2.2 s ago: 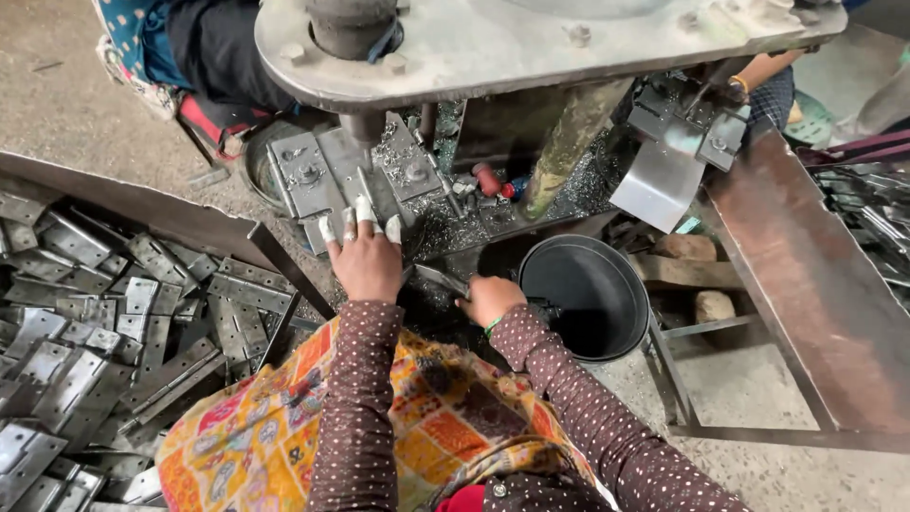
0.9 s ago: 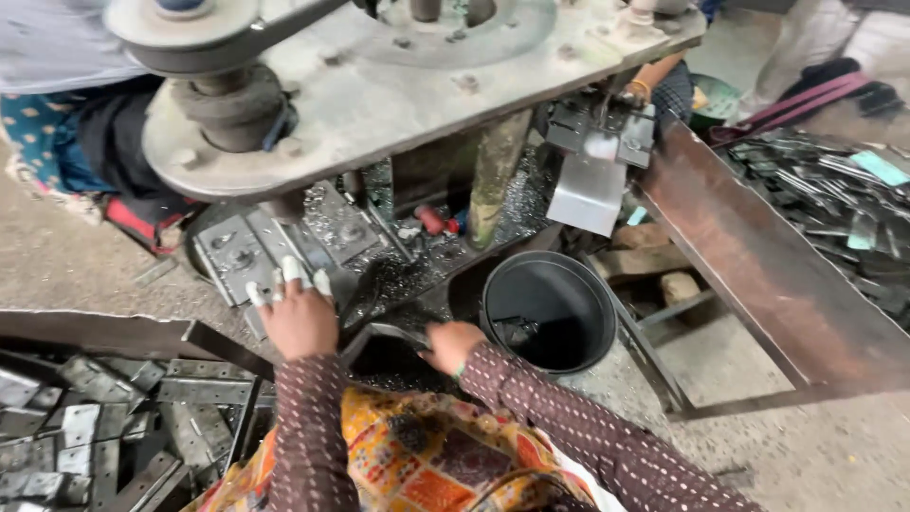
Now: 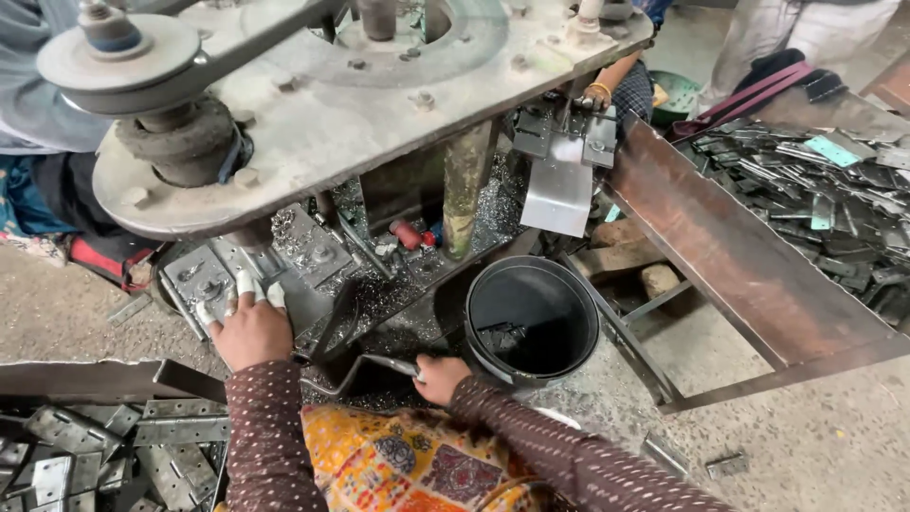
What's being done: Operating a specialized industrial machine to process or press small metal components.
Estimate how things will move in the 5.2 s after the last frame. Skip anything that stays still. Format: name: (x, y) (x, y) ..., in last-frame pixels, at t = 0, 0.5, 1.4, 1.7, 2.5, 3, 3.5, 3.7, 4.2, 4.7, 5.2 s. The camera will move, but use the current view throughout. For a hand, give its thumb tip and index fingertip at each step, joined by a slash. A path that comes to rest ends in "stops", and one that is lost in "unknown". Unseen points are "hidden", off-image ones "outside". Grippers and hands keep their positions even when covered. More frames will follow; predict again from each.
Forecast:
bent metal lever handle: (380, 361) (383, 342) (372, 336) (371, 339) (358, 350) (368, 342) (363, 345) stops
left hand: (272, 302)/(269, 317) (266, 379)/(258, 362) outside outside outside outside outside outside outside outside outside
right hand: (415, 382)/(426, 371) (415, 367)/(426, 352) (409, 352)/(423, 336) (402, 358)/(417, 340) (400, 365)/(417, 341) (403, 355)/(419, 338) (402, 362)/(416, 344) stops

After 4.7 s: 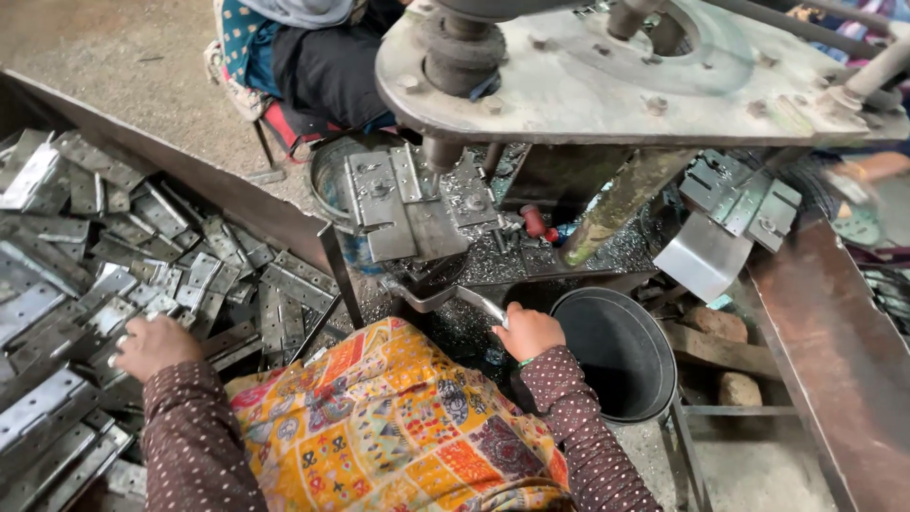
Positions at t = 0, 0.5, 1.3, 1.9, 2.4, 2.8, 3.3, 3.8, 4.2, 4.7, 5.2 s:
bent metal lever handle: (471, 296) (471, 298) (467, 295) (461, 288) (465, 298) (479, 295) (473, 297) (476, 299) (450, 302) (454, 305) (456, 321)
steel hinge: hidden hidden hidden hidden hidden hidden hidden hidden (410, 252) (411, 223) (410, 211)
left hand: (175, 332)/(159, 332) (174, 336)/(163, 336) (175, 341)/(170, 339) (143, 340)/(138, 333) (72, 357)/(71, 356) (100, 331)/(101, 334) (80, 343)/(79, 343) unknown
right hand: (495, 329)/(516, 322) (493, 330)/(514, 324) (494, 327)/(513, 320) (491, 321)/(515, 311) (491, 326)/(513, 315) (508, 326)/(526, 322) (501, 329)/(518, 324) (501, 335)/(516, 331) (474, 338)/(491, 332) (479, 339)/(496, 333) (472, 355)/(487, 347)

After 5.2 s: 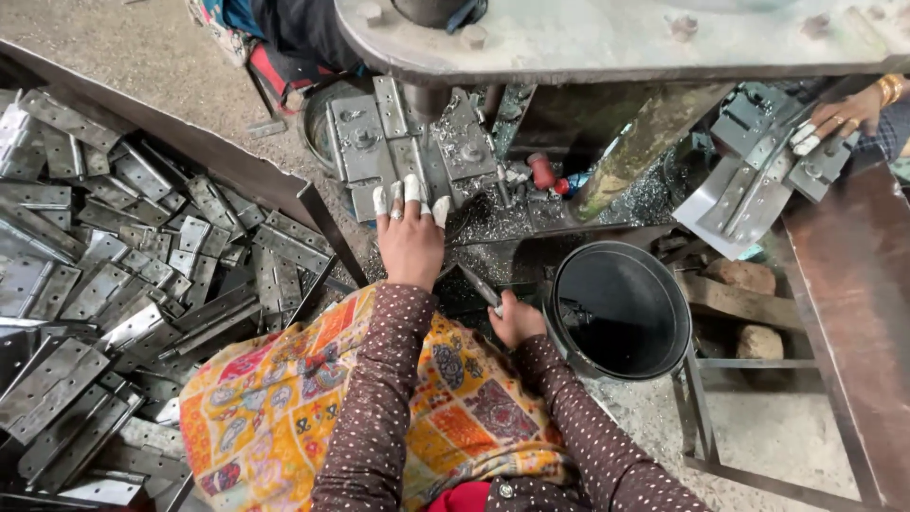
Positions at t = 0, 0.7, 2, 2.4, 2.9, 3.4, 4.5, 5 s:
steel hinge: (414, 162) (413, 140) (403, 126) (438, 206) (417, 168) (412, 184) (412, 146) (399, 133)
left hand: (434, 224)/(426, 220) (431, 201)/(425, 203) (408, 183)/(407, 189) (445, 248)/(437, 219) (432, 190)/(428, 183) (426, 232)/(412, 213) (433, 197)/(422, 202) (422, 197)/(419, 204)

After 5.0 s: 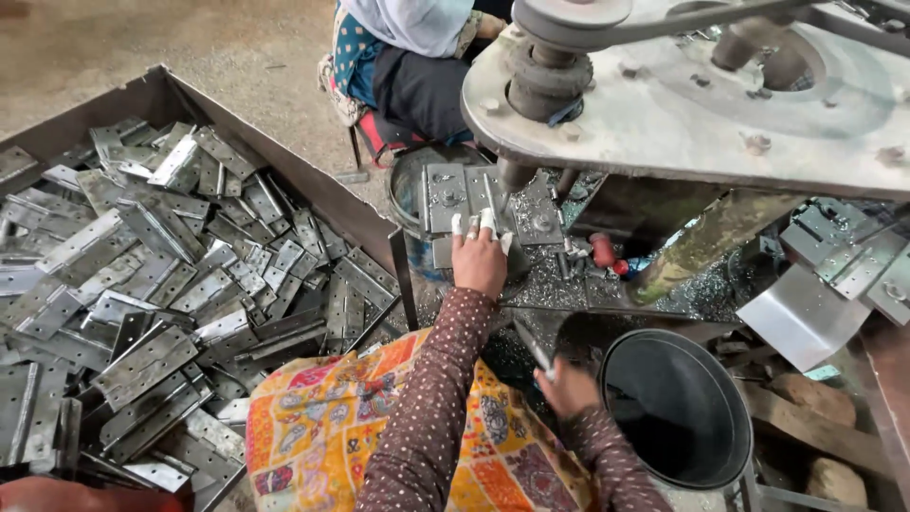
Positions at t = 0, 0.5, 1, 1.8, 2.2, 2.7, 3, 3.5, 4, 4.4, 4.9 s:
steel hinge: hidden hidden hidden (271, 279) (287, 277) (359, 258) (476, 239) (482, 247) (488, 234) stops
left hand: (498, 249)/(494, 255) (497, 238)/(492, 242) (480, 246)/(476, 253) (297, 285)/(292, 285) (299, 292)/(297, 292) (337, 269)/(346, 253) (451, 285)/(467, 273) (493, 290)/(479, 292) (501, 278)/(492, 276) (497, 277)/(490, 280) (493, 276)/(488, 281)
right hand: (537, 372)/(557, 370) (545, 364)/(567, 360) (534, 369)/(551, 362) (547, 360)/(572, 358) (544, 366)/(568, 364) (549, 363)/(568, 361) (548, 364)/(567, 361) (543, 363)/(563, 359) (538, 374)/(557, 369) stops

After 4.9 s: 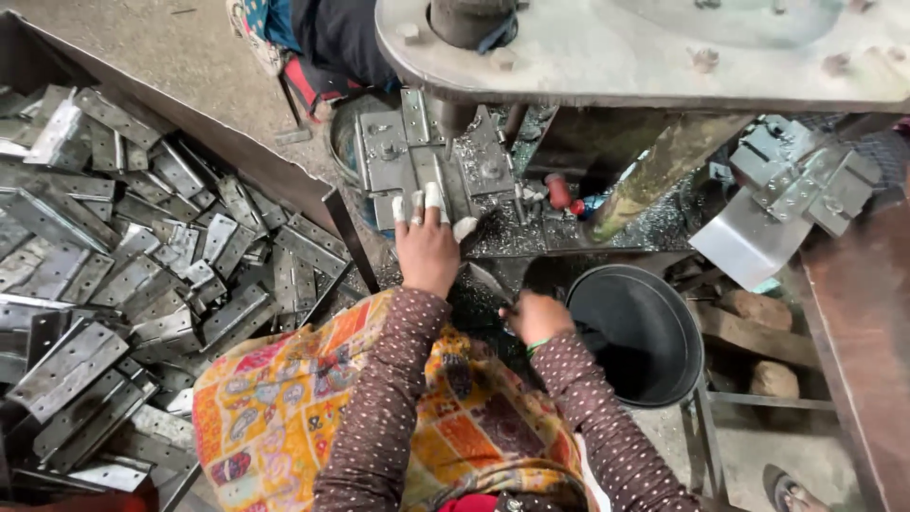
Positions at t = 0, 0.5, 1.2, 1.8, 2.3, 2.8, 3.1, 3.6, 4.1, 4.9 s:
bent metal lever handle: (482, 274) (485, 295) (484, 287) (482, 287) (486, 290) (478, 278) stops
steel hinge: (434, 176) (435, 165) (424, 137) (423, 129) (424, 129) (430, 172) (450, 217) (420, 194) (427, 192) (440, 188)
left hand: (446, 229)/(443, 234) (442, 210)/(440, 217) (426, 187)/(427, 194) (425, 194)/(425, 198) (428, 193)/(426, 197) (441, 228)/(433, 241) (449, 251)/(447, 235) (442, 225)/(440, 213) (424, 315)/(408, 314) (454, 230)/(444, 228)

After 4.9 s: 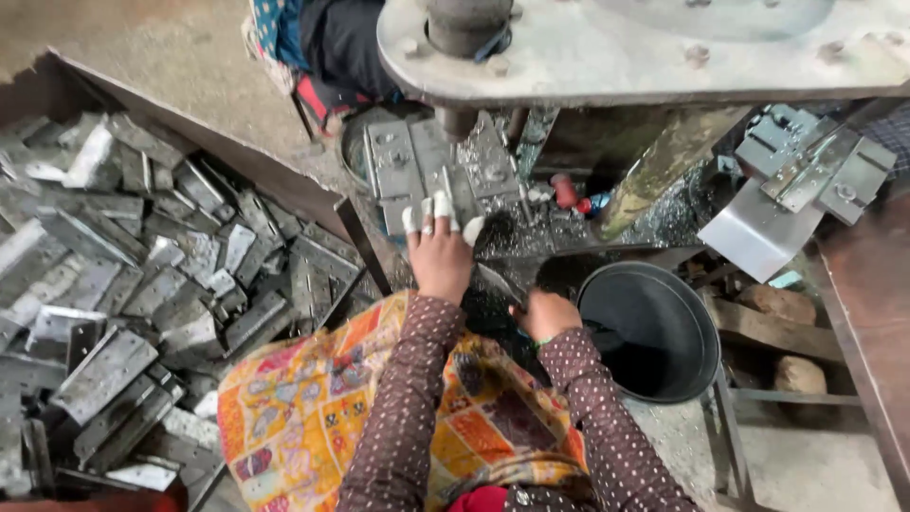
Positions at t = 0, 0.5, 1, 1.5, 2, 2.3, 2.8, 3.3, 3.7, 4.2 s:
bent metal lever handle: (491, 276) (494, 289) (494, 295) (491, 284) (492, 283) (493, 292) (493, 288) (491, 297) (488, 284) (495, 286)
steel hinge: (445, 192) (445, 188) (446, 194) (436, 177) (438, 171) (436, 157) (430, 152) (420, 152) stops
steel hinge: hidden hidden hidden hidden hidden hidden hidden (239, 342) (253, 345) (263, 273)
left hand: (460, 233)/(451, 231) (459, 230)/(453, 234) (456, 235)/(452, 238) (453, 222)/(450, 227) (452, 230)/(448, 233) (447, 219)/(444, 224) (436, 207)/(435, 215) (412, 240)/(404, 235) (313, 303)/(295, 301) (285, 283)/(260, 281)

